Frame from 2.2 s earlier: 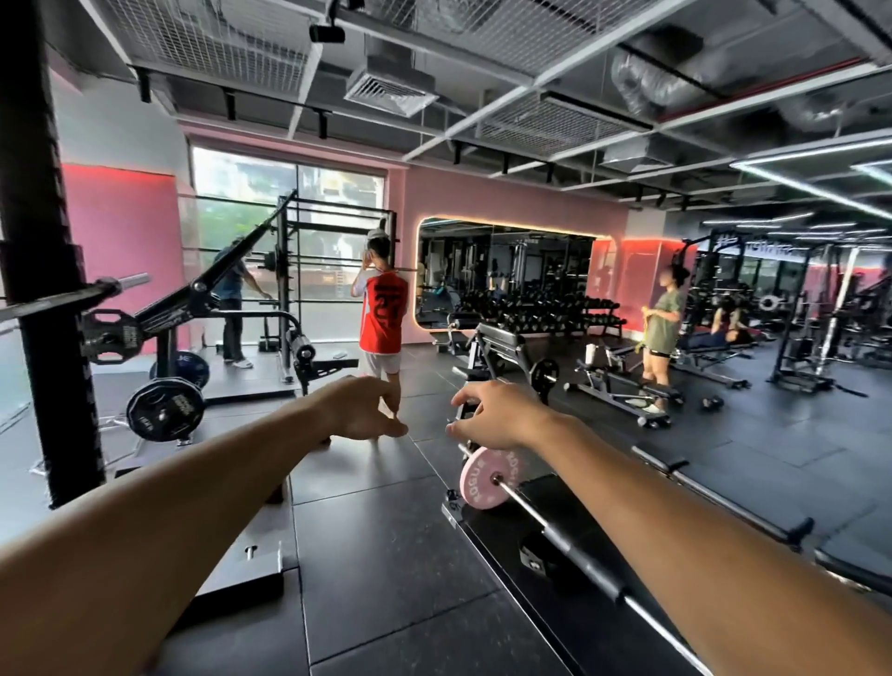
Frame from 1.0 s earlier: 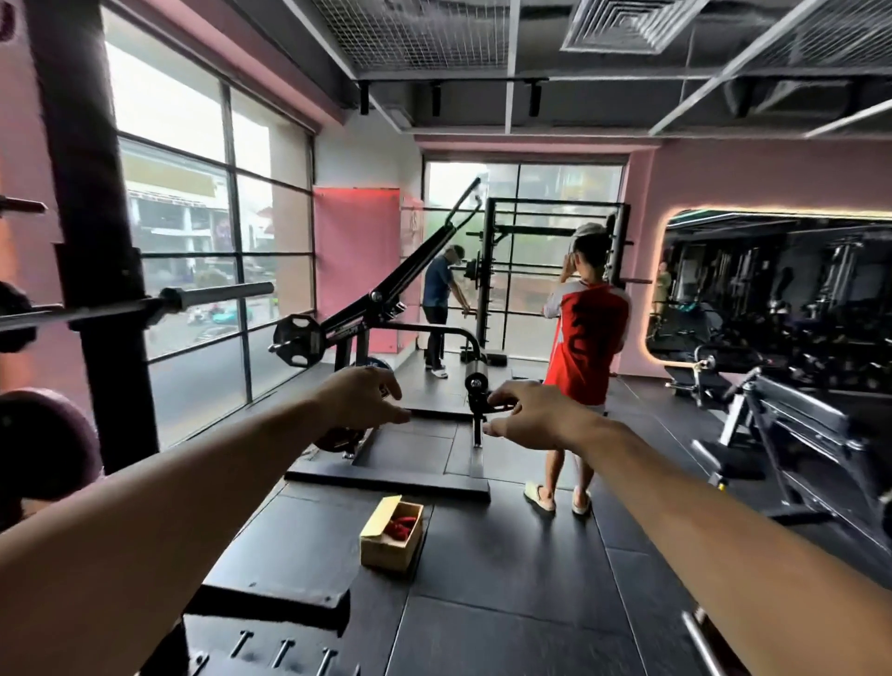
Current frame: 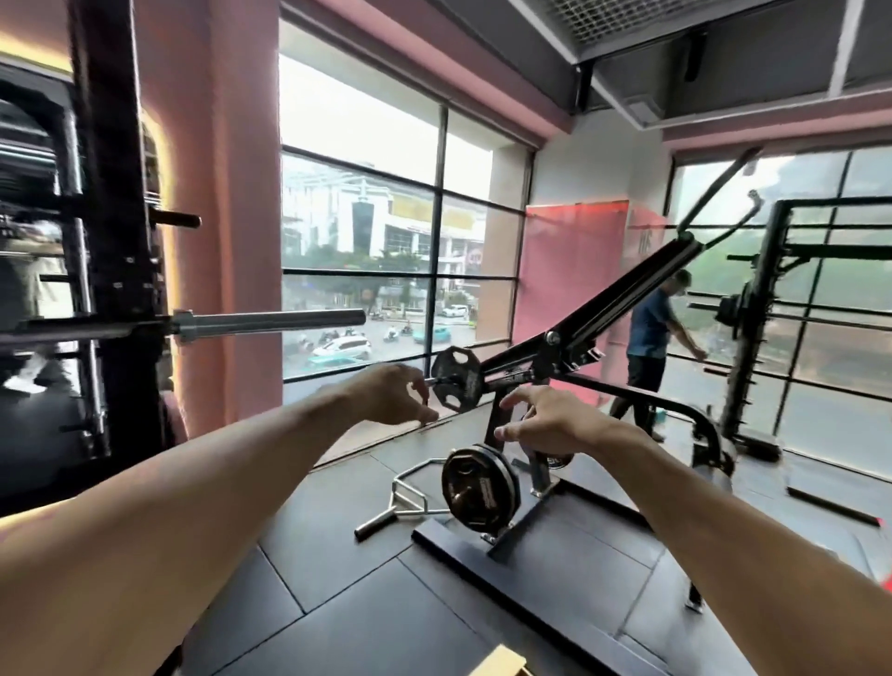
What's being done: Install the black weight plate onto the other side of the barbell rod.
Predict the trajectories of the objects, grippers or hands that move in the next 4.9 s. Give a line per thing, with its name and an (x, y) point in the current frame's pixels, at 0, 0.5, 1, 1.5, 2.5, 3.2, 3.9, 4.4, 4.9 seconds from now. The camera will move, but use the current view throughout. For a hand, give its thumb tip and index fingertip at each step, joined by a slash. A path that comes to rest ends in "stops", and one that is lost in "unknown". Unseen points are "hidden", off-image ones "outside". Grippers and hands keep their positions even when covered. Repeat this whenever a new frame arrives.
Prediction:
black 5 kg weight plate: (150, 323) (150, 323) (150, 323) (150, 323) (150, 323) (150, 323) (160, 319) (211, 320) (272, 297)
left hand: (440, 406)/(429, 392) (472, 327)/(463, 319) (392, 268)/(382, 262) (293, 259)/(281, 255) (267, 276)/(254, 271) (190, 284)/(177, 290) (175, 295)/(156, 317) (213, 299)/(210, 318) (277, 275)/(278, 294)
right hand: (499, 425)/(501, 404) (495, 342)/(493, 336) (412, 269)/(410, 265) (327, 268)/(325, 264) (304, 288)/(295, 286) (208, 289)/(197, 290) (167, 288)/(146, 305) (205, 298)/(214, 305) (263, 274)/(266, 287)

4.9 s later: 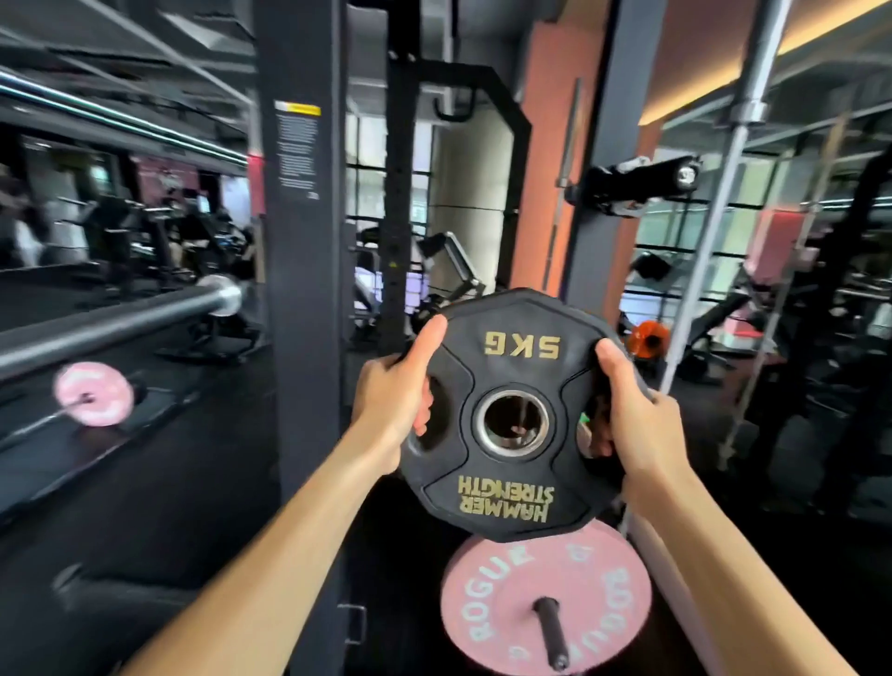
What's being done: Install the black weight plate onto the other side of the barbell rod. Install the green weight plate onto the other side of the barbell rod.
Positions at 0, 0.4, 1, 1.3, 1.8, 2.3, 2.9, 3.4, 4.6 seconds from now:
black 5 kg weight plate: (511, 420) (291, 374) outside outside outside (147, 315) (206, 299) stops
left hand: (448, 320)/(417, 384) (158, 235)/(138, 345) outside outside outside (56, 252)/(70, 281) (143, 270)/(128, 274) (96, 224)/(103, 232) (546, 384)/(536, 361)
right hand: (600, 342)/(604, 403) (385, 266)/(398, 340) outside/(49, 376) outside outside/(7, 355) (155, 259)/(189, 290) (217, 251)/(272, 280) (196, 273)/(248, 277) (602, 381)/(610, 371)

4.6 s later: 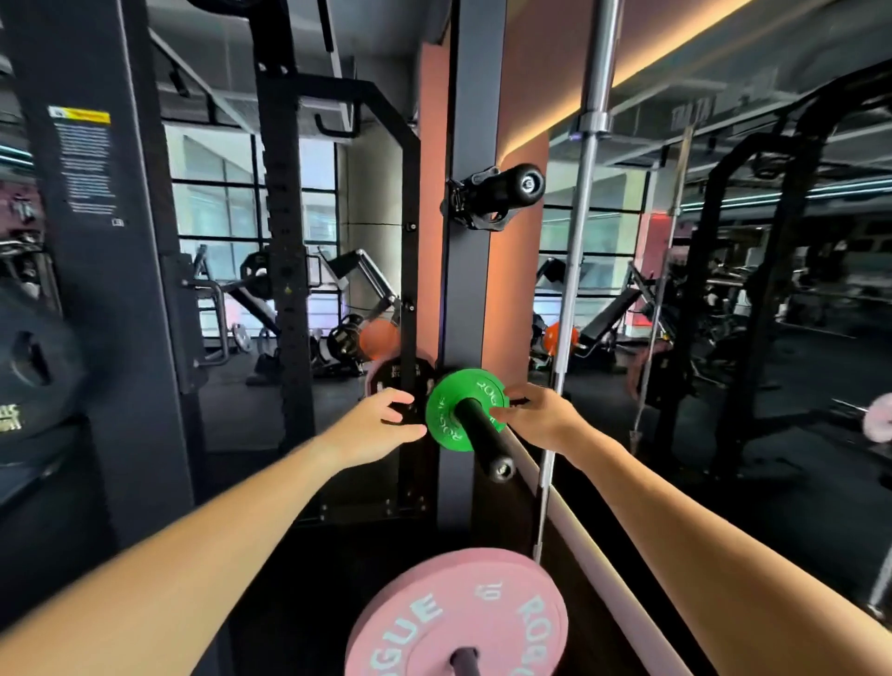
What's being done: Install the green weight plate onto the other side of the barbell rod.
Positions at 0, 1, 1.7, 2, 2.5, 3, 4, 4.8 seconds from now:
green weight plate: (467, 410) (477, 430) (409, 436) (75, 444) outside outside outside outside
left hand: (424, 427)/(415, 399) (458, 423)/(448, 414) (362, 426)/(361, 412) outside unknown
right hand: (489, 412)/(500, 398) (496, 413)/(502, 401) (425, 402)/(433, 396) (91, 406)/(101, 398) outside outside outside outside

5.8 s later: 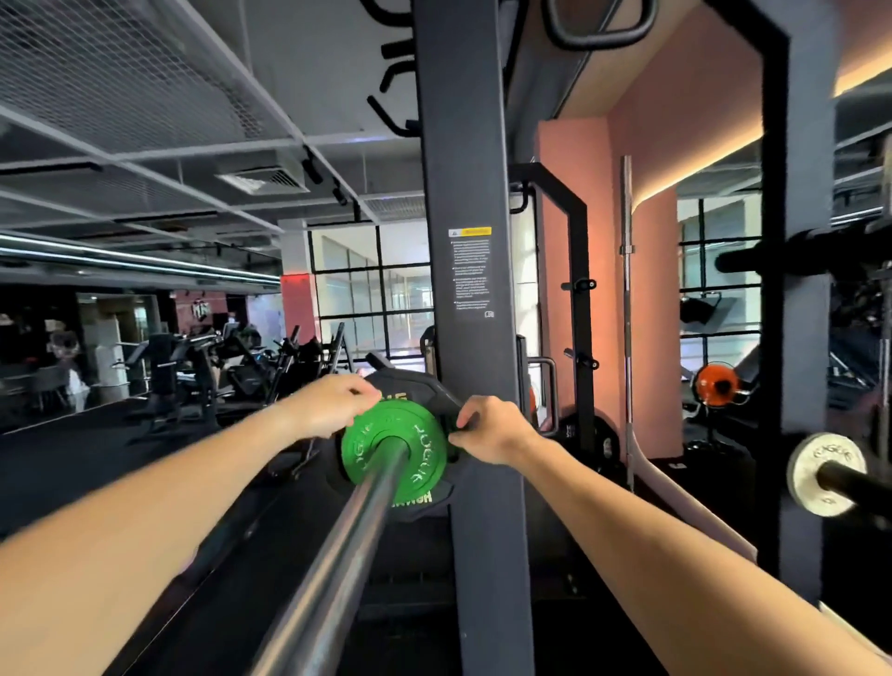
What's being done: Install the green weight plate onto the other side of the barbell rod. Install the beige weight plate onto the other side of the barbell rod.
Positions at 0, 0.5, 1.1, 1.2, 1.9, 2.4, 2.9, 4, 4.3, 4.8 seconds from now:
beige weight plate: (828, 474) (828, 474) (828, 474) (832, 476) (857, 510) outside outside outside outside (314, 637)
left hand: (378, 392)/(380, 399) (688, 411)/(671, 416) (874, 480)/(833, 454) (843, 479)/(800, 445) outside/(871, 498) outside outside outside/(241, 659) outside/(223, 632) (263, 621)/(269, 578)
right hand: (453, 437)/(458, 431) (742, 447)/(740, 444) outside outside outside outside outside outside/(386, 660) outside/(372, 657) (354, 601)/(380, 580)

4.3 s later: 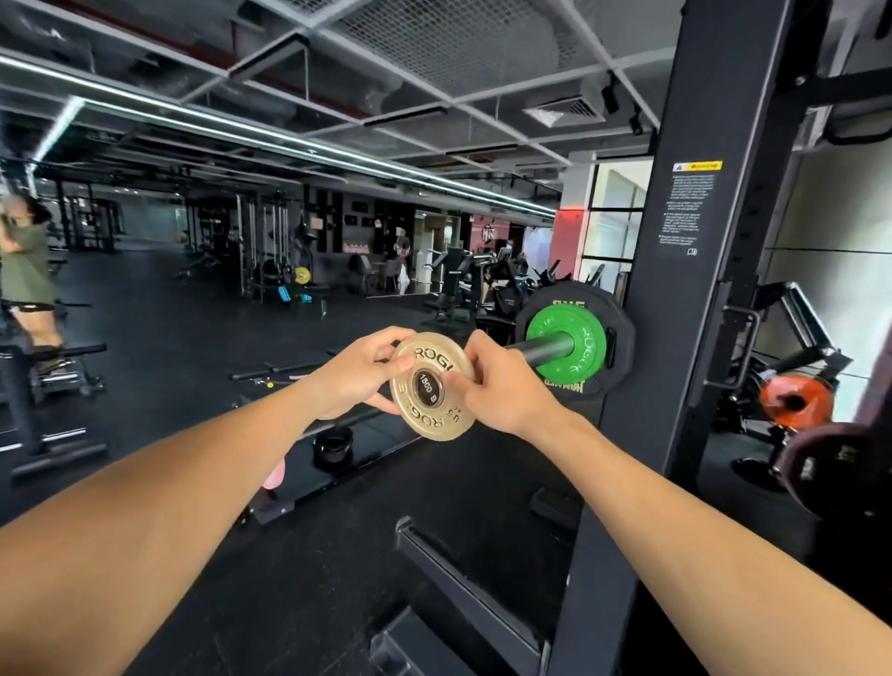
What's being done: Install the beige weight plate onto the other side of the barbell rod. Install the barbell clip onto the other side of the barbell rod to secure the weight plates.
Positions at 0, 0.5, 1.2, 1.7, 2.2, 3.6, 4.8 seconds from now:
beige weight plate: (432, 386) (464, 377) (544, 351) (558, 345) stops
left hand: (416, 358)/(426, 343) (443, 358)/(451, 346) (528, 333)/(514, 340) (544, 328)/(537, 333) (574, 293)/(569, 295) outside outside
right hand: (451, 373)/(473, 373) (480, 365)/(495, 363) (559, 342)/(573, 334) (575, 333)/(594, 335) (614, 326)/(628, 333) outside outside

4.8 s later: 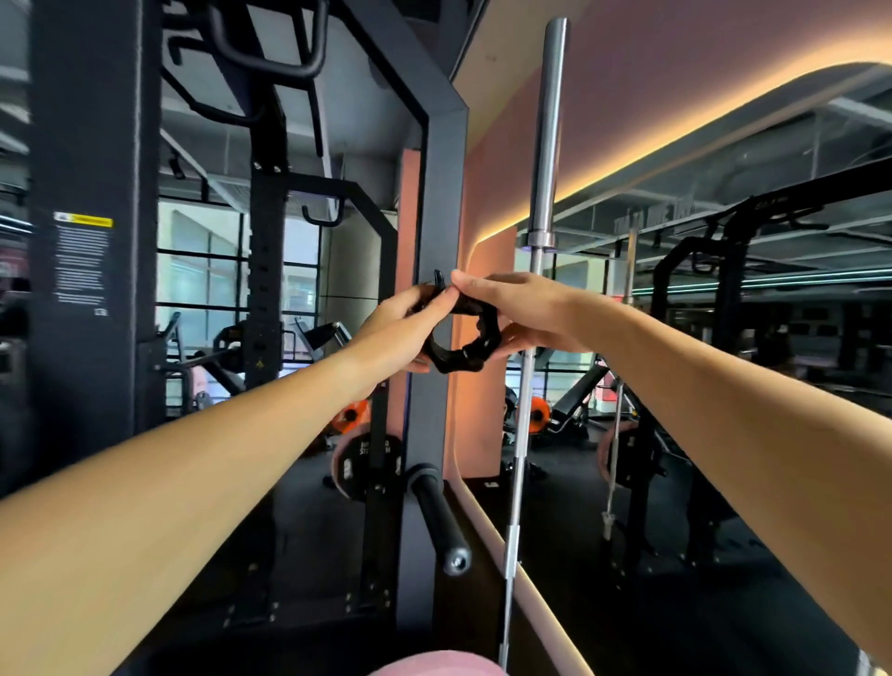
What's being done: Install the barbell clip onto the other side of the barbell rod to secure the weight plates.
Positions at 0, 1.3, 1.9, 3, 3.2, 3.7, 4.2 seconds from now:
black barbell clip: (459, 330) outside outside outside outside outside outside

